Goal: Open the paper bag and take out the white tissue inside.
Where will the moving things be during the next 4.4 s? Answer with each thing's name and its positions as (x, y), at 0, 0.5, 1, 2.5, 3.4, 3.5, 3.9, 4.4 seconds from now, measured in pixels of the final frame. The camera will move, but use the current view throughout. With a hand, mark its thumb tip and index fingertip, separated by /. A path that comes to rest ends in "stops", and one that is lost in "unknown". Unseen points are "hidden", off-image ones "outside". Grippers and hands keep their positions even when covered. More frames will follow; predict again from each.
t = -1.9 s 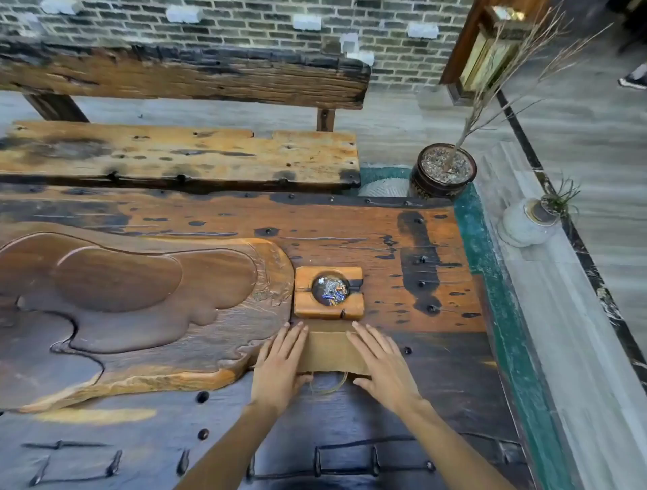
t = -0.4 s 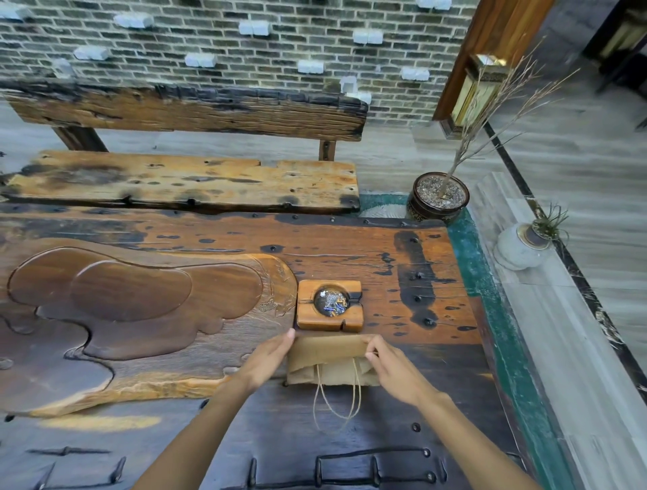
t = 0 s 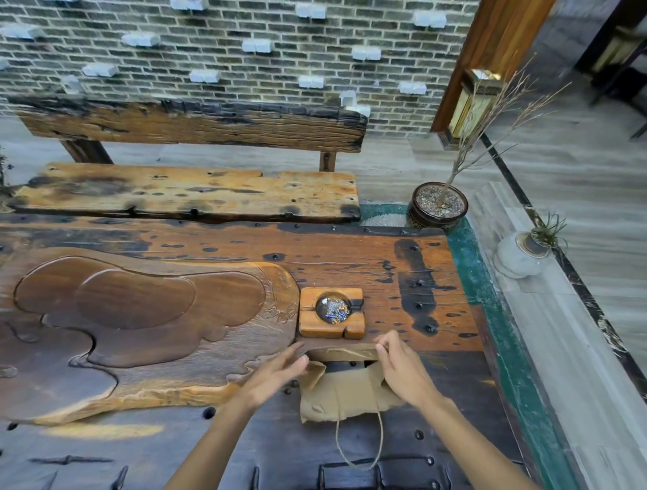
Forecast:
brown paper bag: (346, 383) (346, 398) (344, 398) (345, 411) (353, 406) stops
left hand: (309, 355)/(306, 341) (337, 377)/(298, 344) (307, 374)/(297, 371) (296, 383)/(291, 388) (298, 384)/(298, 370) (294, 389)/(303, 369) stops
right hand: (380, 346)/(382, 351) (380, 361)/(381, 370) (381, 362)/(384, 373) (356, 399)/(342, 377) (361, 449)/(345, 363) (363, 449)/(346, 369) (358, 434)/(335, 365) (364, 458)/(318, 396)

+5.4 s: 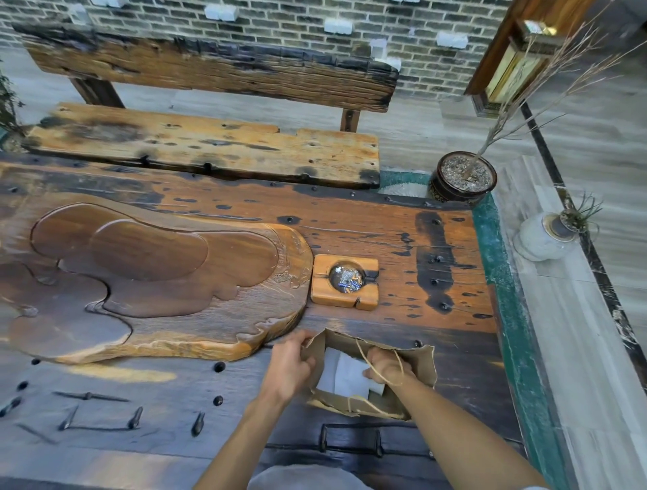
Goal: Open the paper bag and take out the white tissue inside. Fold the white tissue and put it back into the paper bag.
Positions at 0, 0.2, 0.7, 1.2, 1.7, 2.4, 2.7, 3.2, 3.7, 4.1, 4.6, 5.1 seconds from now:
brown paper bag: (368, 376) (370, 376) (371, 372) (376, 396) stops
white tissue: (347, 374) (347, 374) (357, 382) (378, 403) (392, 446) (385, 394) (379, 409) (385, 414) (390, 407) (392, 406) (391, 399) (398, 407)
left hand: (308, 360)/(315, 334) (307, 359)/(317, 335) (321, 358)/(319, 335) (336, 361)/(324, 331) (382, 410)/(382, 327) (363, 336)/(377, 331) (359, 330)/(368, 324) (373, 336)/(377, 316) (350, 326)/(357, 314) (345, 318)/(352, 312) (335, 321)/(354, 319) (336, 319)/(341, 288)
right hand: (362, 370)/(370, 362) (365, 371)/(374, 362) (364, 375)/(373, 379) (377, 376)/(379, 384) (402, 338)/(395, 344) (436, 292)/(400, 298) (440, 315)/(423, 307) (375, 337)/(372, 316) (397, 334)/(390, 314) (415, 329)/(407, 324) (423, 336)/(409, 322) (435, 328)/(427, 311)

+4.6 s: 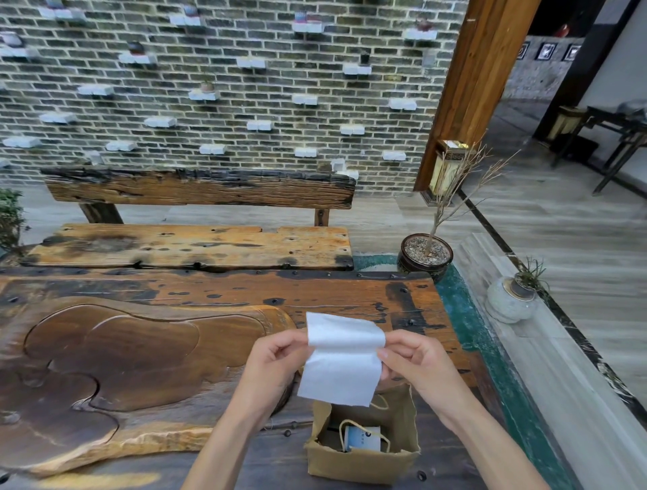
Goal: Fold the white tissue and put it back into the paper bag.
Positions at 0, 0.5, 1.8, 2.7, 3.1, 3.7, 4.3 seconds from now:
white tissue: (343, 359) (348, 366) (348, 369) (350, 358) (352, 360) (354, 346) (359, 354)
left hand: (313, 350)/(326, 344) (314, 349)/(315, 322) (330, 347)/(333, 330) (328, 324)/(336, 339) (337, 319)/(337, 337) (342, 325)/(347, 333) (339, 322)/(342, 344)
right hand: (380, 353)/(367, 343) (387, 345)/(378, 331) (373, 336)/(365, 351) (362, 324)/(358, 345) (369, 323)/(364, 332) (376, 334)/(370, 339) (374, 316)/(367, 340)

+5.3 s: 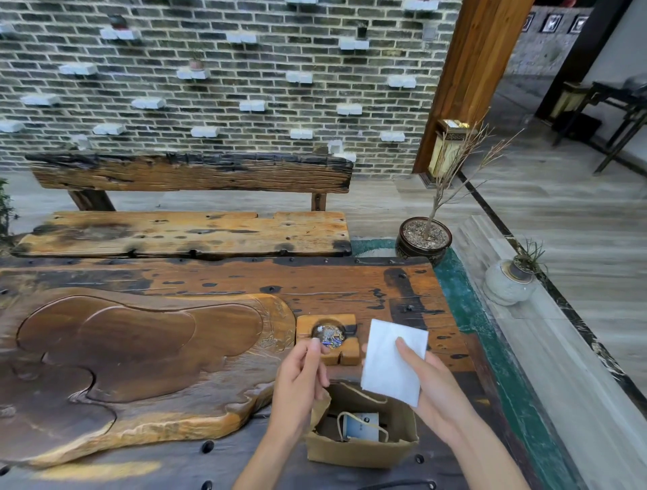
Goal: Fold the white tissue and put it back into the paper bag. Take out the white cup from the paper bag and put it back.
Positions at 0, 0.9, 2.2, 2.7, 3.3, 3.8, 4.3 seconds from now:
brown paper bag: (360, 426) (352, 422) (349, 419) (351, 412) stops
white tissue: (393, 362) (401, 415) (332, 418) (332, 422) (323, 410) (323, 409) (321, 421)
left hand: (315, 342)/(331, 357) (343, 411)/(338, 404) (289, 422)/(302, 386) (296, 413)/(306, 375) stops
right hand: (396, 341)/(384, 341) (396, 395)/(395, 405) (338, 414)/(330, 423) (335, 416)/(329, 421) (329, 410)/(321, 420) (327, 412)/(321, 427) (334, 427)/(334, 432)

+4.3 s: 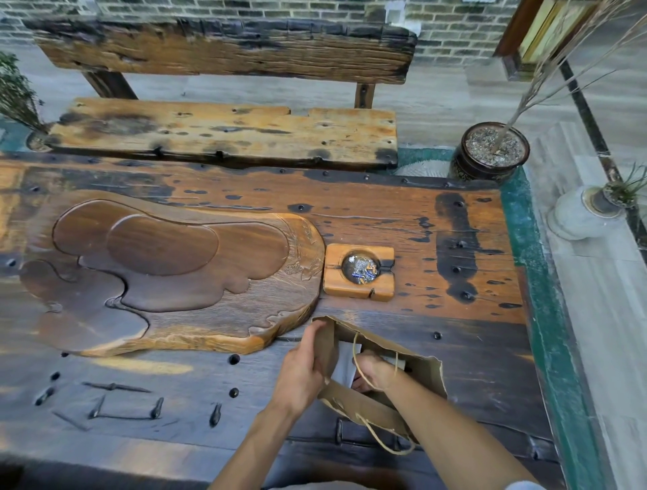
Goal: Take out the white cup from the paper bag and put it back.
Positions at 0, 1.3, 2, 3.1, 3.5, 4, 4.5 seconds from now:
brown paper bag: (378, 378) (389, 376) (390, 376) (398, 379) (398, 378) (399, 381) (404, 398)
white tissue: (345, 364) (361, 366) stops
white and blue paper cup: hidden (388, 371) (393, 372) (400, 376) (398, 374) (399, 379) (404, 386)
left hand: (313, 365)/(327, 322) (320, 369)/(336, 324) (323, 367)/(339, 322) (327, 366)/(344, 324) (328, 366)/(344, 321) (335, 373)/(349, 316) (353, 363)/(344, 317)
right hand: (357, 362)/(356, 363) (398, 366)/(402, 384) (391, 362)/(398, 376) (418, 377)/(413, 372) (410, 383)/(411, 375) (392, 371)/(411, 380) (445, 407)/(449, 402)

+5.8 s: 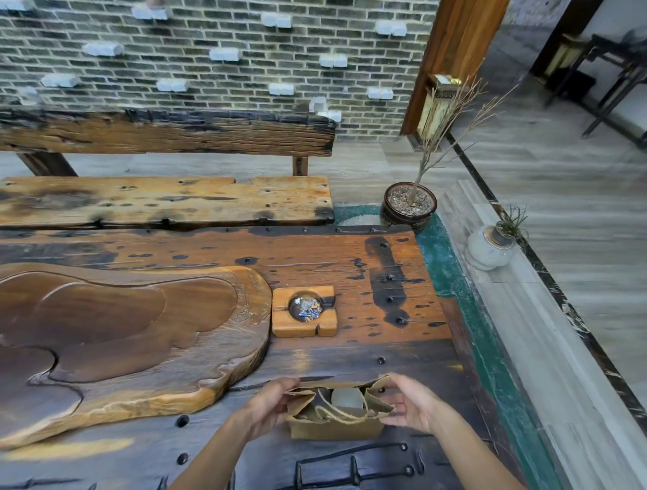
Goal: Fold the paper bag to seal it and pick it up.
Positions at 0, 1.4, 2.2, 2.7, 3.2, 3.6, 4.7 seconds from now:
brown paper bag: (337, 409) (332, 409) (330, 409) (326, 389) (328, 337) (333, 277) (103, 327)
left hand: (300, 385)/(308, 391) (310, 402)/(313, 400) (292, 408)/(291, 411) (283, 374)/(278, 383) (278, 307)/(274, 315) (259, 232)/(253, 242) outside
right hand: (380, 382)/(375, 392) (357, 399)/(361, 394) (367, 405)/(369, 400) (367, 368)/(378, 373) (381, 310)/(394, 316) (403, 234)/(408, 219) (223, 174)/(200, 175)

